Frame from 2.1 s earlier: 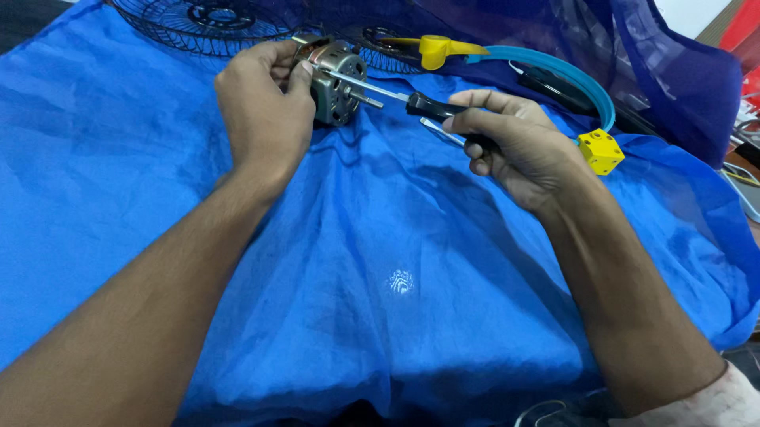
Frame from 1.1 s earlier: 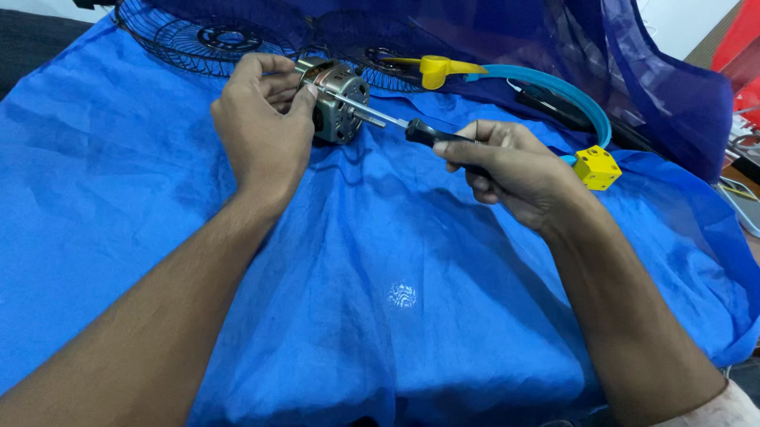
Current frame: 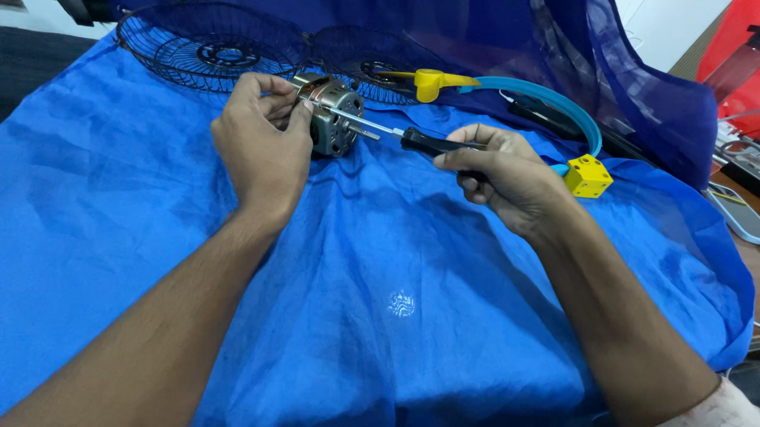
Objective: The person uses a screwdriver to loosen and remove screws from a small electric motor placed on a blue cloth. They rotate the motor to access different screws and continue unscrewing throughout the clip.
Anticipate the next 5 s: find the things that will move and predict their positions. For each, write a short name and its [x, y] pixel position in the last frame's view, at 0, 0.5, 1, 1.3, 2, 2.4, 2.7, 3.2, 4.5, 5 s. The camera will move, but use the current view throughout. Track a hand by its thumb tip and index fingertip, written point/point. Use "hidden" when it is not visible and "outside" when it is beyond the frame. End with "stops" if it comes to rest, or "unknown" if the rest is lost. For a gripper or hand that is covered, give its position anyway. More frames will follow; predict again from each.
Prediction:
right hand: [437, 156]/[447, 147] [434, 152]/[446, 168] [428, 154]/[439, 167] [434, 160]/[445, 156] [430, 163]/[439, 151] [435, 156]/[440, 158] [436, 169]/[442, 135] [436, 159]/[445, 156] [446, 143]/[443, 157] [458, 124]/[443, 142]

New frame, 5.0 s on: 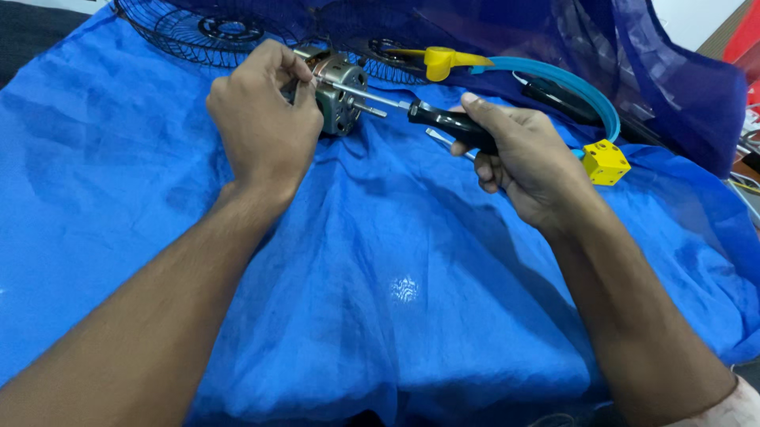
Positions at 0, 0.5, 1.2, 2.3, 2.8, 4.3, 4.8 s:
black-handled screwdriver: [423, 114] [416, 118] [415, 117] [419, 118] [416, 114] [417, 104] [422, 98]
left hand: [306, 77]/[301, 73] [302, 76]/[294, 81] [306, 76]/[285, 76] [314, 65]/[277, 73] [309, 72]/[272, 70] [309, 73]/[298, 67] [311, 73]/[297, 73]
right hand: [469, 104]/[452, 123] [447, 138]/[454, 116] [444, 132]/[448, 135] [445, 143]/[448, 131] [451, 138]/[459, 124] [459, 106]/[462, 117] [490, 79]/[494, 81]

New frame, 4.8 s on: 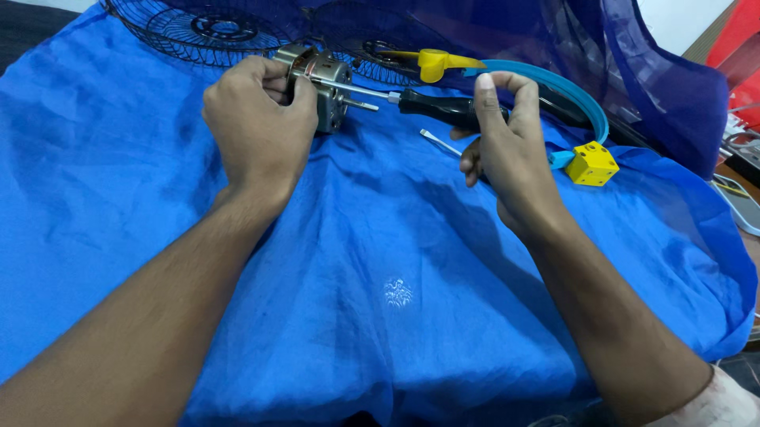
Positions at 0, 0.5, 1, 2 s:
right hand: [480, 84]/[484, 86] [471, 96]/[500, 79] [475, 78]/[503, 76] [477, 91]/[471, 118]

